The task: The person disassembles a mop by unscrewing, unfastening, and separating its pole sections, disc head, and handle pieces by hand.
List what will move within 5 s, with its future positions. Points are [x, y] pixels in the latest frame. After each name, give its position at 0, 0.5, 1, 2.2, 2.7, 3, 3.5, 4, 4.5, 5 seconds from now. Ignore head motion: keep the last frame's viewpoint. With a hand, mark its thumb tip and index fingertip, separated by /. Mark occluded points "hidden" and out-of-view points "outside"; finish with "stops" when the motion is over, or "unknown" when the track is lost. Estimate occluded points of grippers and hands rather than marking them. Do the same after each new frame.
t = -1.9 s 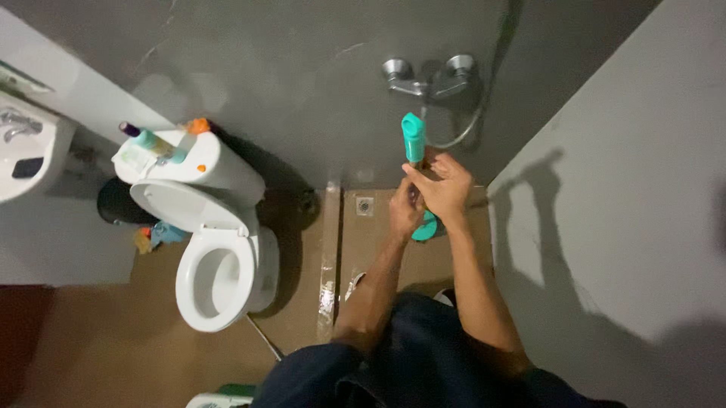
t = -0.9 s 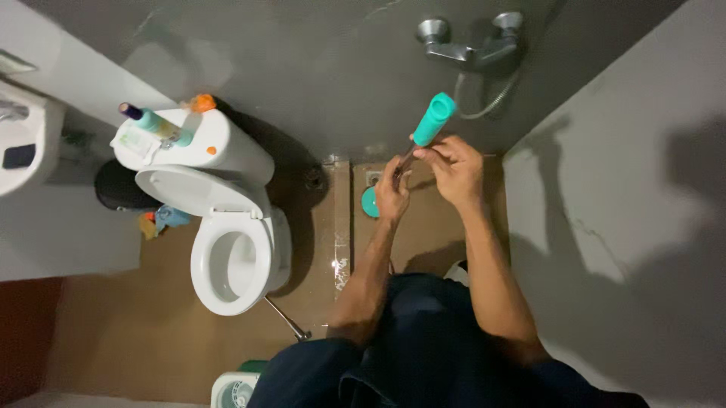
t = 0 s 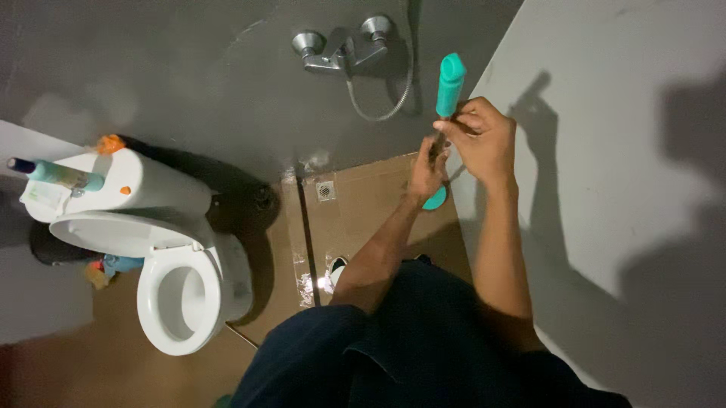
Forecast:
spin mop with teal grip and disc head: [439, 141] [395, 154] [314, 183] [386, 164] [451, 149] [421, 153] [324, 166] [264, 190] [322, 167] [412, 161]
left hand: [444, 152]/[441, 140] [408, 168]/[388, 142] [330, 192]/[321, 173] [391, 175]/[386, 159] [457, 161]/[446, 143] [431, 165]/[417, 147] [343, 178]/[322, 151] [284, 190]/[270, 176] [336, 183]/[328, 165] [419, 167]/[412, 143]
right hand: [438, 124]/[452, 119] [379, 144]/[395, 132] [300, 173]/[308, 164] [385, 149]/[401, 162] [452, 122]/[463, 119] [413, 128]/[427, 129] [297, 145]/[311, 140] [235, 181]/[245, 170] [309, 154]/[313, 155] [406, 143]/[417, 155]

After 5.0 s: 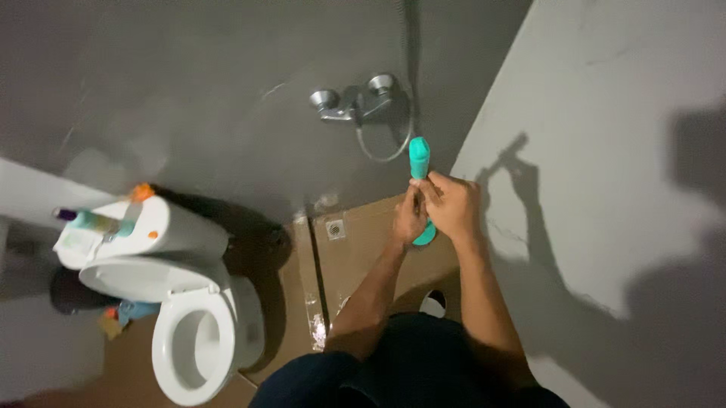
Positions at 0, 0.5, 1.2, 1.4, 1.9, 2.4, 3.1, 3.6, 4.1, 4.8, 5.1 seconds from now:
spin mop with teal grip and disc head: [420, 195] [420, 202] [302, 226] [290, 230] [339, 205] [442, 184] [420, 195] [307, 226] [306, 222] [423, 190] [459, 181]
left hand: [426, 201]/[418, 179] [430, 208]/[421, 185] [322, 227]/[310, 219] [309, 228]/[299, 227] [354, 214]/[345, 201] [445, 196]/[441, 177] [427, 205]/[418, 184] [330, 225]/[304, 209] [317, 230]/[313, 214] [419, 204]/[420, 187] [454, 195]/[455, 177]
right hand: [414, 179]/[425, 189] [412, 184]/[423, 174] [285, 214]/[291, 205] [268, 220]/[280, 212] [323, 195]/[342, 195] [445, 167]/[455, 161] [415, 176]/[435, 173] [281, 222]/[294, 211] [294, 218]/[309, 216] [429, 176]/[437, 170] [465, 168]/[473, 158]

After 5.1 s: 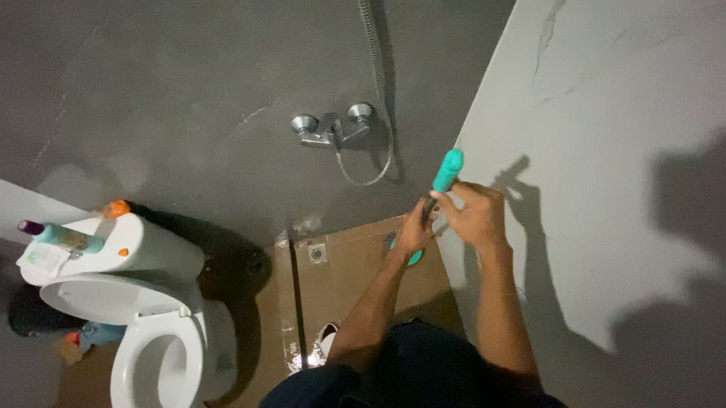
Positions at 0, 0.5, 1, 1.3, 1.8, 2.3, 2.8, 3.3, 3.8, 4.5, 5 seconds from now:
spin mop with teal grip and disc head: [431, 206] [392, 220] [298, 242] [275, 246] [319, 218] [404, 195] [417, 194] [369, 206] [285, 232] [276, 234] [356, 212]
left hand: [429, 221]/[430, 203] [396, 227]/[392, 204] [314, 250]/[307, 223] [288, 253]/[285, 235] [331, 229]/[325, 216] [403, 206]/[400, 196] [420, 213]/[416, 189] [372, 225]/[368, 203] [305, 247]/[294, 224] [295, 245]/[282, 226] [364, 224]/[355, 202]
right hand: [433, 193]/[440, 184] [378, 203]/[392, 199] [278, 228]/[291, 219] [252, 238]/[273, 239] [311, 208]/[323, 207] [407, 180]/[416, 177] [418, 173]/[429, 160] [364, 183]/[373, 176] [259, 214]/[267, 197] [259, 222]/[257, 208] [352, 196]/[352, 184]

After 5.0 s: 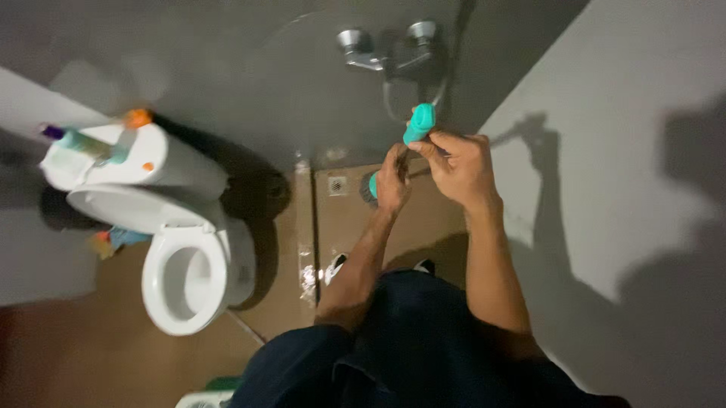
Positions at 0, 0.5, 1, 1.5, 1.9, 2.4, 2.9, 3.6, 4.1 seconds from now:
spin mop with teal grip and disc head: [403, 159] [476, 163] [418, 170] [312, 182] [354, 171] [457, 158] [483, 164] [334, 179] [317, 178]
left hand: [402, 169]/[397, 144] [470, 168]/[464, 148] [420, 183]/[414, 165] [328, 188]/[316, 172] [363, 182]/[357, 167] [453, 170]/[447, 155] [478, 174]/[469, 155] [347, 186]/[333, 168] [332, 184]/[323, 172]
right hand: [412, 145]/[413, 130] [495, 149]/[504, 133] [426, 152]/[439, 151] [297, 168]/[311, 169] [347, 157]/[355, 154] [469, 139]/[486, 141] [495, 140]/[517, 126] [320, 167]/[344, 170] [310, 170]/[315, 166]

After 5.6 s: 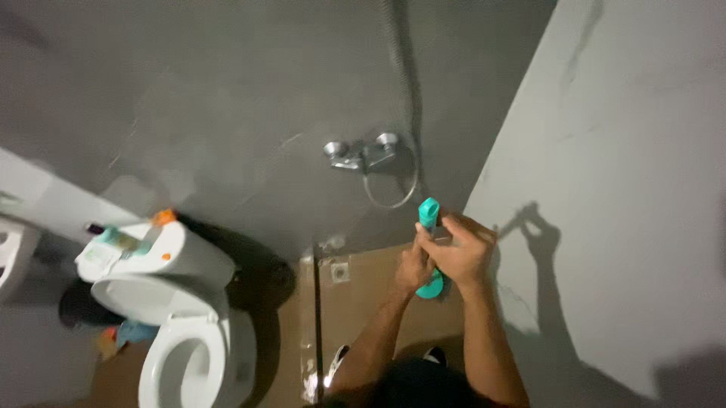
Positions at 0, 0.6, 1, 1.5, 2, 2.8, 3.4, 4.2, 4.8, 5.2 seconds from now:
spin mop with teal grip and disc head: [429, 243] [308, 261] [302, 257] [358, 239] [430, 229] [361, 251] [294, 264] [393, 223] [453, 217] [412, 230]
left hand: [435, 252]/[423, 223] [326, 269]/[318, 253] [319, 266]/[312, 253] [369, 251]/[367, 237] [432, 243]/[434, 221] [376, 257]/[371, 241] [316, 267]/[310, 254] [401, 234]/[398, 217] [459, 226]/[455, 212] [420, 234]/[414, 219]
right hand: [421, 222]/[435, 214] [291, 248]/[303, 242] [289, 240]/[302, 239] [346, 224]/[357, 225] [423, 212]/[439, 215] [343, 232]/[359, 232] [270, 251]/[282, 248] [391, 206]/[400, 208] [461, 198]/[471, 186] [405, 210]/[419, 208]

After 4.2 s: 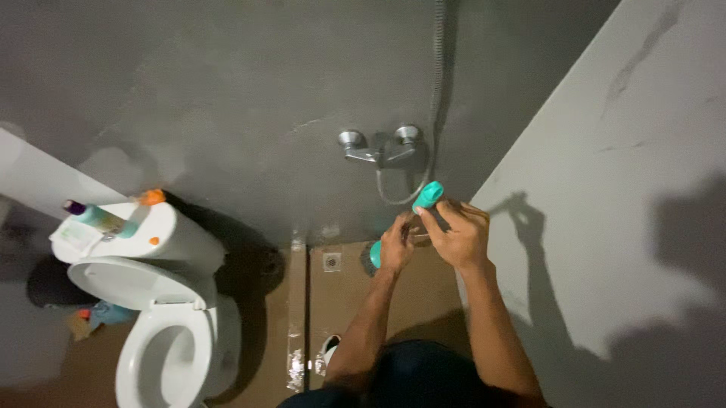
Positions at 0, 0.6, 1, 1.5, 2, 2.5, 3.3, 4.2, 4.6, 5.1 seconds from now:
spin mop with teal grip and disc head: [410, 222] [473, 220] [430, 232] [317, 251] [299, 256] [381, 245] [460, 242] [286, 267] [302, 263] [382, 254]
left hand: [411, 232]/[409, 214] [472, 228]/[469, 213] [432, 233]/[427, 217] [330, 247]/[325, 235] [317, 258]/[309, 241] [388, 252]/[387, 234] [456, 253]/[453, 232] [306, 270]/[298, 258] [320, 269]/[312, 254] [386, 259]/[383, 245]
right hand: [420, 208]/[430, 211] [492, 204]/[504, 192] [435, 214]/[450, 213] [297, 239]/[308, 230] [283, 244]/[294, 244] [382, 233]/[392, 237] [468, 222]/[488, 213] [264, 254]/[271, 241] [290, 253]/[299, 247] [386, 240]/[401, 246]

